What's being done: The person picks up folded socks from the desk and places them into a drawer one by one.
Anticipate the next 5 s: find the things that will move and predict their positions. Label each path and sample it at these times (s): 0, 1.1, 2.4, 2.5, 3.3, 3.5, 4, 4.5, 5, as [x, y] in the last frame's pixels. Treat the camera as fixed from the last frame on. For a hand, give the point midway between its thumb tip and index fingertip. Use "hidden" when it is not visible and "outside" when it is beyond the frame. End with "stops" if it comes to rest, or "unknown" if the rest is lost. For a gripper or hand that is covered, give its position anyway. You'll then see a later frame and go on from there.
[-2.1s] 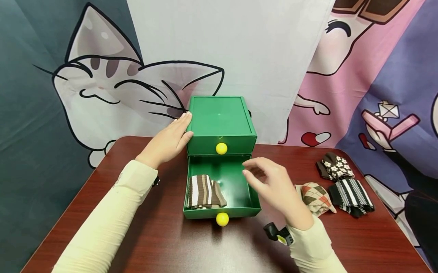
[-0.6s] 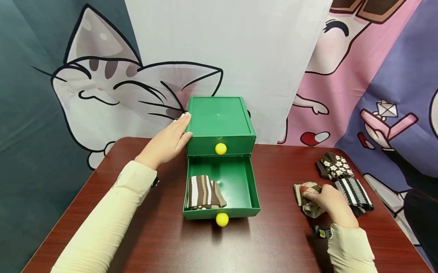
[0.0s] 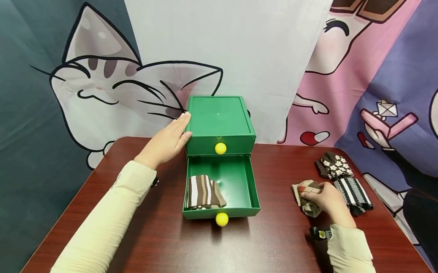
beige argyle socks: [309, 197] [287, 193] [281, 170] [277, 170] [243, 177] [240, 178] [230, 185] stops
right hand: [312, 191] [294, 188] [288, 164] [285, 163] [246, 167] [241, 169] [233, 178] [236, 183] [238, 184]

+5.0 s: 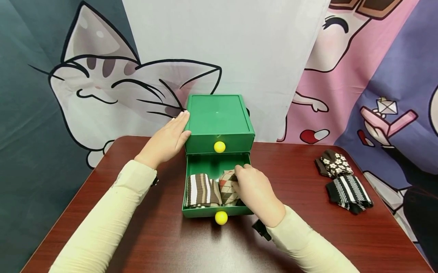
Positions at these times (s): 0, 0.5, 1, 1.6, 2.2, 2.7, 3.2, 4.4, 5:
beige argyle socks: [230, 187] [233, 187] [233, 187] [233, 187] [235, 181] [233, 168] [233, 158] hidden hidden
green drawer with yellow knob: [221, 211] [221, 211] [221, 211] [221, 212] [221, 204] [219, 187] [219, 171] [218, 161] [218, 160]
right hand: [237, 183] [239, 182] [233, 222] [219, 235] [217, 223] [215, 202] [214, 183] [214, 172] [218, 182]

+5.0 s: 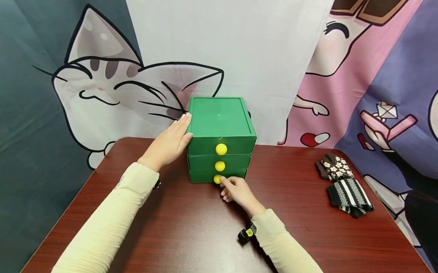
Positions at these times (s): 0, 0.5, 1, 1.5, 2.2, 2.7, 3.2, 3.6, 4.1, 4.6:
green drawer with yellow knob: [218, 176] [218, 176] [218, 182] [220, 198] [222, 218] [221, 225] stops
right hand: [219, 184] [215, 182] [217, 191] [220, 210] [224, 232] [222, 242] [228, 245] [257, 208] [304, 177] [342, 179]

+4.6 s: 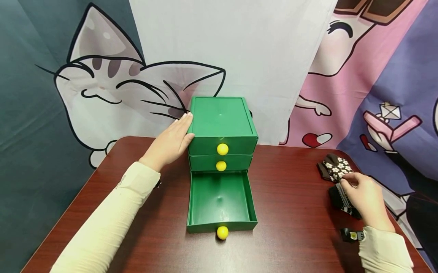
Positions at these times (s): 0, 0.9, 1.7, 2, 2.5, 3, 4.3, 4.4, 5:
black and white striped socks: [343, 198] [348, 196] [342, 197] [341, 198] [335, 196] [320, 188] [257, 184] [250, 185] [217, 191]
right hand: [344, 180] [356, 191] [348, 199] [348, 200] [343, 200] [322, 191] [260, 183] [253, 184] [220, 191]

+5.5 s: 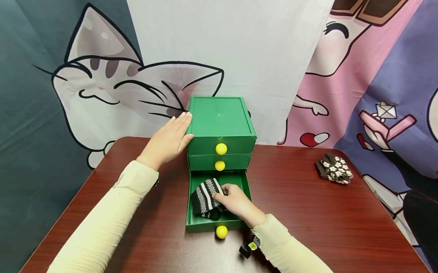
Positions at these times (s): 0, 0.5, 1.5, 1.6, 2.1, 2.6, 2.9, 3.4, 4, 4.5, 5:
brown floral socks: [335, 169] [335, 169] [335, 169] [335, 169] [335, 169] [335, 169] [332, 168] [332, 168] [329, 166] [323, 163] [312, 164]
right hand: [214, 196] [213, 205] [246, 178] [258, 173] [307, 155] [338, 160] [345, 166] [341, 175] [335, 169] [326, 164] [315, 165]

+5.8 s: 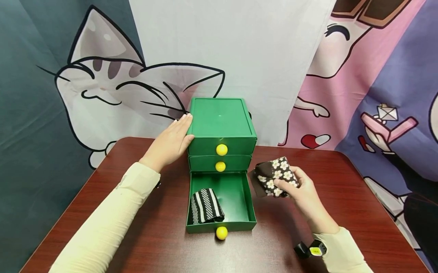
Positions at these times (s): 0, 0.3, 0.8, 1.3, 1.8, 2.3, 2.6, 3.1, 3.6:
brown floral socks: [276, 177] [256, 184] [238, 189] [229, 190] [233, 199] [235, 198] [235, 198] [235, 198] [234, 193]
right hand: [277, 176] [259, 182] [242, 187] [233, 192] [240, 191] [231, 212] [225, 231] [221, 245] [221, 235]

